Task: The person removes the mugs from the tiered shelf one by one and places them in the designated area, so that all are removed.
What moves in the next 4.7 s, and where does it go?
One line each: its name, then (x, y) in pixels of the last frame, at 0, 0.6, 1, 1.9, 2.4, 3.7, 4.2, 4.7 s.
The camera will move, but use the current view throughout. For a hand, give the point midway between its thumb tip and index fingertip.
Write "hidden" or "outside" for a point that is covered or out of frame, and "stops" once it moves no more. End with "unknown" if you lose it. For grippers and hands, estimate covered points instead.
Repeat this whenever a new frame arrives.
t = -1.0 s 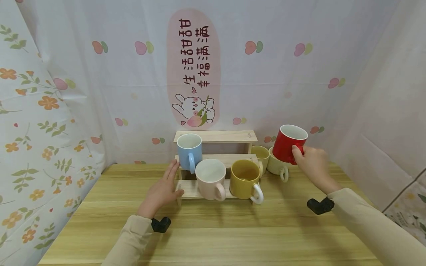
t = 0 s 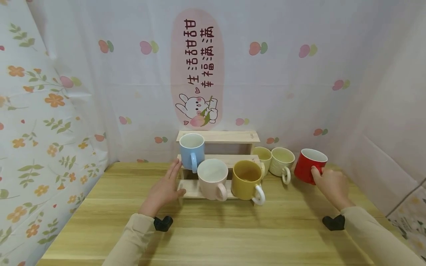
right hand: (323, 175) (318, 180) (316, 181) (311, 177) (309, 173) (313, 174) (309, 172) (298, 170)

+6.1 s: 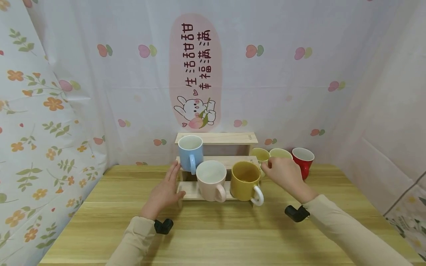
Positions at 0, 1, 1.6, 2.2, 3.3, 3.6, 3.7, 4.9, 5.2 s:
light blue mug: (191, 154) (191, 154) (191, 154) (191, 154) (190, 153) (190, 153) (190, 153) (189, 146) (193, 141)
right hand: (272, 169) (239, 162) (221, 163) (202, 162) (194, 167) (195, 166) (195, 165) (199, 153) (204, 148)

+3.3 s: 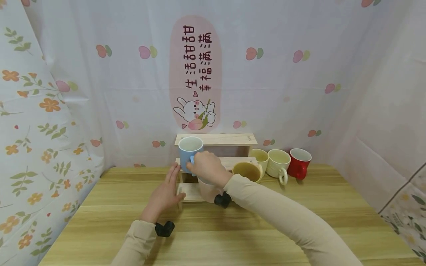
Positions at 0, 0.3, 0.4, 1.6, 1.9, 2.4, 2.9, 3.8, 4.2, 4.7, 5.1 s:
light blue mug: (190, 154) (190, 155) (190, 154) (189, 147) (194, 143) (209, 137) (228, 134) (259, 136) (272, 144) (276, 155) (278, 163)
right hand: (195, 169) (196, 168) (196, 167) (200, 154) (206, 150) (223, 144) (241, 142) (275, 148) (287, 156) (290, 165) (291, 172)

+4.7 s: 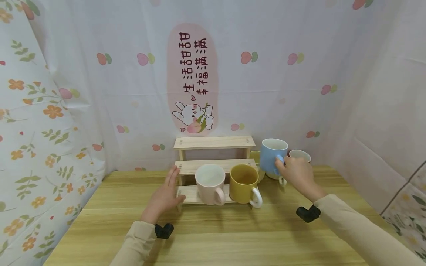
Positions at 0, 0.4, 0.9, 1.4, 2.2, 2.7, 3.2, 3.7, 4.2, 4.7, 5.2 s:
light blue mug: (273, 157) (275, 164) (275, 174) (273, 179) stops
right hand: (287, 166) (288, 173) (287, 183) (286, 188) (283, 191) (280, 193) (278, 193) (278, 192) (270, 193) (263, 199) (261, 199)

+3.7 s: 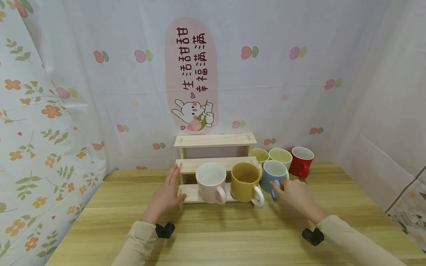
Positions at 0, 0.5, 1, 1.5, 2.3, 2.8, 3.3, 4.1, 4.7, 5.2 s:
mustard mug with white handle: (245, 182) (245, 182) (245, 182) (245, 181) (247, 183) (256, 182) (273, 183) (303, 188) (305, 191) (302, 186)
right hand: (280, 190) (272, 192) (264, 198) (263, 198) (265, 199) (277, 199) (296, 203) (324, 207) (323, 205) (319, 201)

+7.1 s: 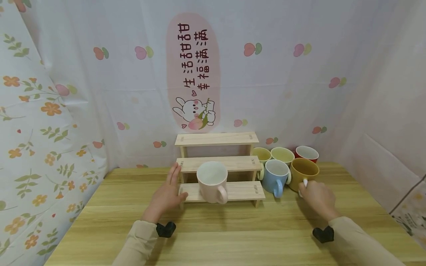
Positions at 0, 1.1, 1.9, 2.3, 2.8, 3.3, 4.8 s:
right hand: (309, 192) (312, 190) (300, 188) (291, 191) (275, 194) (253, 196) (230, 198)

